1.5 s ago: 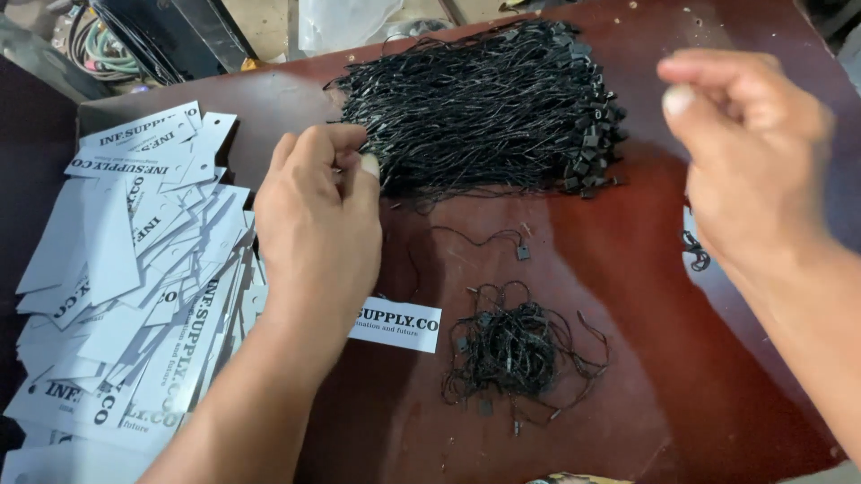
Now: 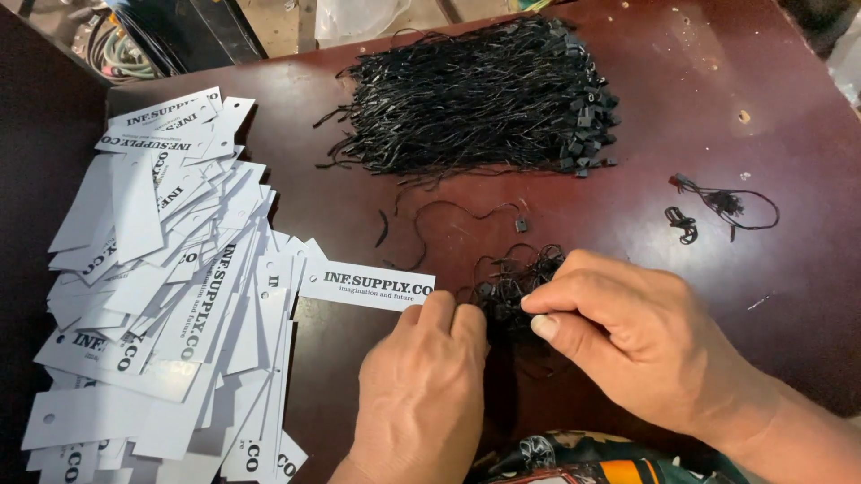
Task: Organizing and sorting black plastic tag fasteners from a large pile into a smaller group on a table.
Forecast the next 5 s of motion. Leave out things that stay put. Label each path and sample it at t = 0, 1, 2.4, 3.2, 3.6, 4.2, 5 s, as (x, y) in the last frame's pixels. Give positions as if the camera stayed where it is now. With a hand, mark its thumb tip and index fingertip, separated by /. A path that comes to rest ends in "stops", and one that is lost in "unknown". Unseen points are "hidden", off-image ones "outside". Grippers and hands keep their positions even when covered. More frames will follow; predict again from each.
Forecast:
black string tag fastener: hidden (616, 232) (627, 235) (528, 244) (527, 252) (527, 259) (480, 123)
small tangle of black tag fasteners: (511, 296) (535, 298) (506, 289) stops
left hand: (457, 343)/(465, 349) (503, 298)/(502, 296) (576, 289)/(581, 307) (412, 270)/(422, 275) (420, 277)/(433, 279) (421, 264)/(431, 273) (349, 134)/(360, 160)
right hand: (541, 319)/(529, 306) (742, 132)/(739, 112) (684, 205)/(690, 185) (627, 235)/(627, 228) (622, 250)/(617, 240) (628, 231)/(624, 223) (609, 106)/(610, 102)

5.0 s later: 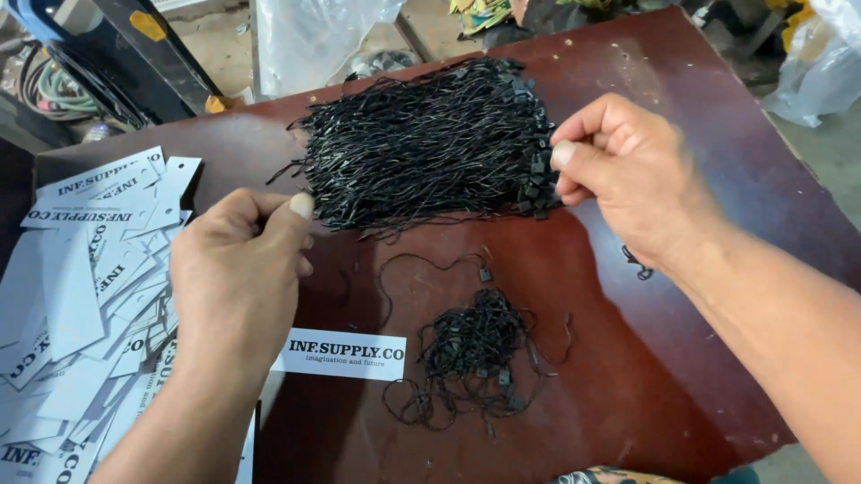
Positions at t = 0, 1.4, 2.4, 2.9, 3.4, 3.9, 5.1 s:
black string tag fastener: hidden hidden (529, 354) (531, 307) (476, 283) (460, 197) (458, 136)
small tangle of black tag fasteners: (474, 340) (474, 340) (481, 357) stops
left hand: (298, 202)/(312, 228) (432, 390)/(437, 372) (543, 428)/(524, 317) (408, 375)/(418, 390) (378, 267)/(387, 297) (332, 232)/(341, 263) (343, 174)/(347, 181)
right hand: (558, 152)/(559, 149) (502, 381)/(486, 378) (552, 366)/(535, 343) (610, 256)/(587, 235) (608, 237)/(595, 232) (585, 158)/(579, 165) (575, 101)/(567, 97)

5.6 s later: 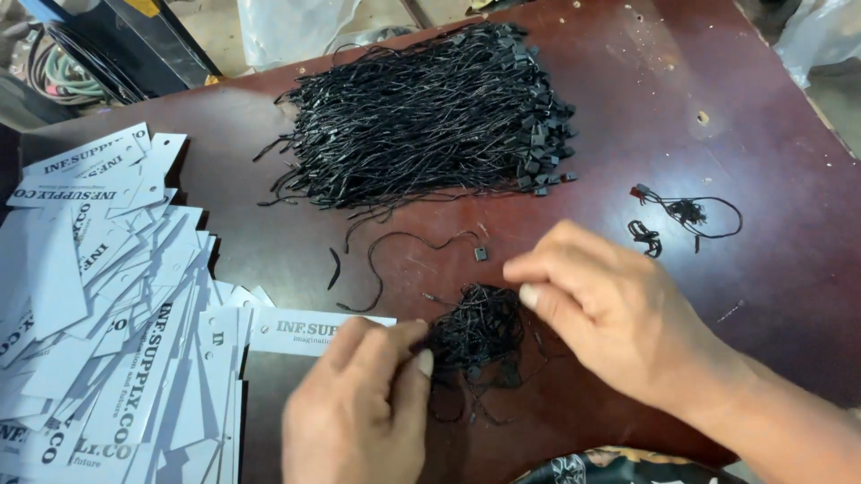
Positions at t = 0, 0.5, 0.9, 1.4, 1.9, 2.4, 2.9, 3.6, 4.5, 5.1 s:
black string tag fastener: (400, 233) (421, 241) (435, 257) (505, 250) (465, 265) (448, 173) (442, 105) hidden hidden hidden
left hand: (423, 353)/(422, 326) (421, 358)/(422, 339) (418, 361)/(419, 342) (435, 274)/(447, 291) (349, 300)/(335, 333) (320, 211)/(334, 231) (310, 149)/(325, 151) (420, 325)/(424, 315) (423, 353)/(429, 337) (431, 335)/(442, 309)
right hand: (525, 292)/(511, 280) (506, 277)/(507, 261) (523, 264)/(542, 273) (587, 225)/(571, 212) (589, 236)/(565, 231) (582, 135)/(563, 120) (566, 64)/(558, 53) (533, 284)/(516, 282) (515, 349)/(541, 371) (553, 327)/(558, 342)

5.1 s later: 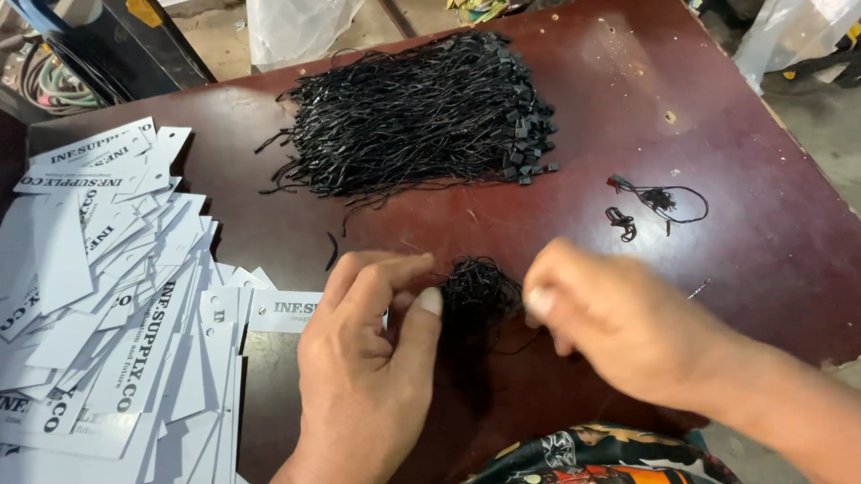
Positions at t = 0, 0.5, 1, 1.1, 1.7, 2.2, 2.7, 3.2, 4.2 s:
black string tag fastener: (511, 307) (549, 241) (540, 246) (521, 246) (475, 180) (440, 94) (444, 104) hidden hidden
small tangle of black tag fasteners: (471, 296) (463, 354) stops
left hand: (424, 296)/(435, 272) (483, 305)/(496, 322) (500, 235)/(508, 259) (437, 234)/(443, 267) (341, 221)/(330, 260) (309, 124)/(314, 144) (332, 135)/(342, 145) (441, 338)/(444, 323) (411, 285)/(395, 294)
right hand: (537, 297)/(542, 313) (629, 173)/(609, 162) (614, 207)/(598, 205) (617, 195)/(599, 192) (604, 144)/(602, 133) (564, 67)/(559, 63) (558, 79)/(546, 72) (521, 332)/(503, 320) (509, 330)/(531, 340)

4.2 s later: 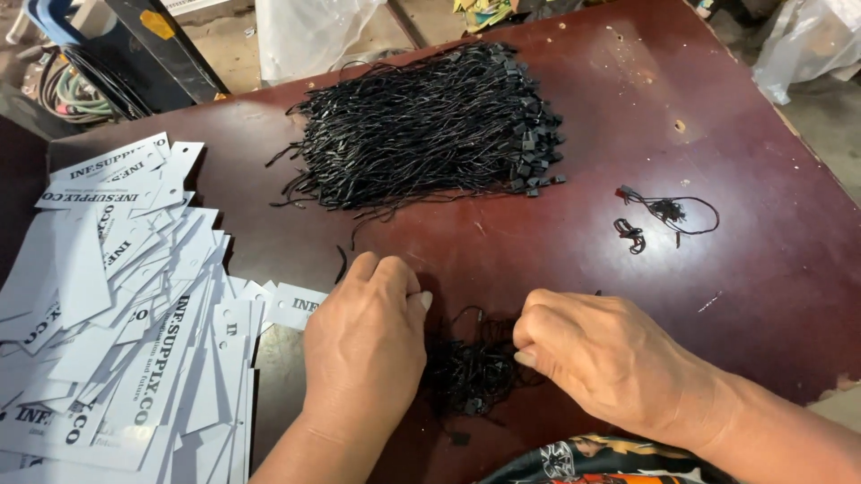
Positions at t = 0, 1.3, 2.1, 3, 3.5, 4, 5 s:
black string tag fastener: hidden (492, 292) (538, 291) (456, 198) (472, 153) (459, 101) hidden
white INF.SUPPLY.CO paper tag: (313, 311) (344, 306) stops
left hand: (419, 297)/(404, 306) (499, 322)/(496, 312) (434, 290)/(443, 286) (348, 191)/(365, 213) (355, 182)/(366, 178) (353, 126)/(359, 134) (455, 337)/(458, 324)
right hand: (517, 345)/(539, 355) (499, 308)/(501, 281) (597, 205)/(609, 209) (564, 223)/(544, 225) (588, 116)/(583, 109) (556, 73)/(554, 66) (537, 308)/(542, 320)

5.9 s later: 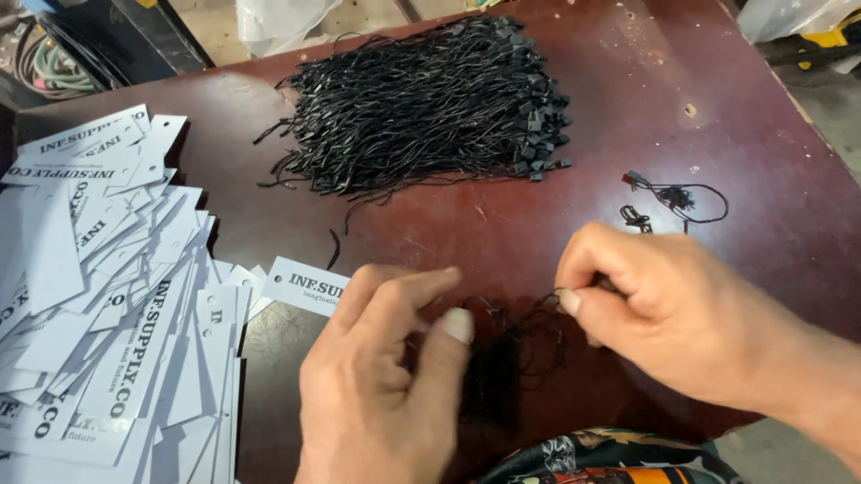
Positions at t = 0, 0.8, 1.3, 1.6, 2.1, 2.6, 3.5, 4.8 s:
black string tag fastener: (538, 304) (573, 298) (568, 312) (555, 326) (553, 303) (542, 324) (614, 286) (541, 227)
left hand: (456, 317)/(459, 280) (531, 321)/(537, 343) (596, 341)/(559, 306) (561, 330)/(545, 344) (531, 310)/(524, 342) (529, 314)/(534, 338) (541, 385)/(542, 391) (591, 386)/(500, 206)
right hand: (575, 301)/(585, 305) (607, 275)/(595, 258) (564, 285)/(571, 304) (552, 310)/(574, 318) (580, 276)/(587, 315) (536, 339)/(539, 318) (732, 180)/(716, 194) (587, 253)/(611, 273)

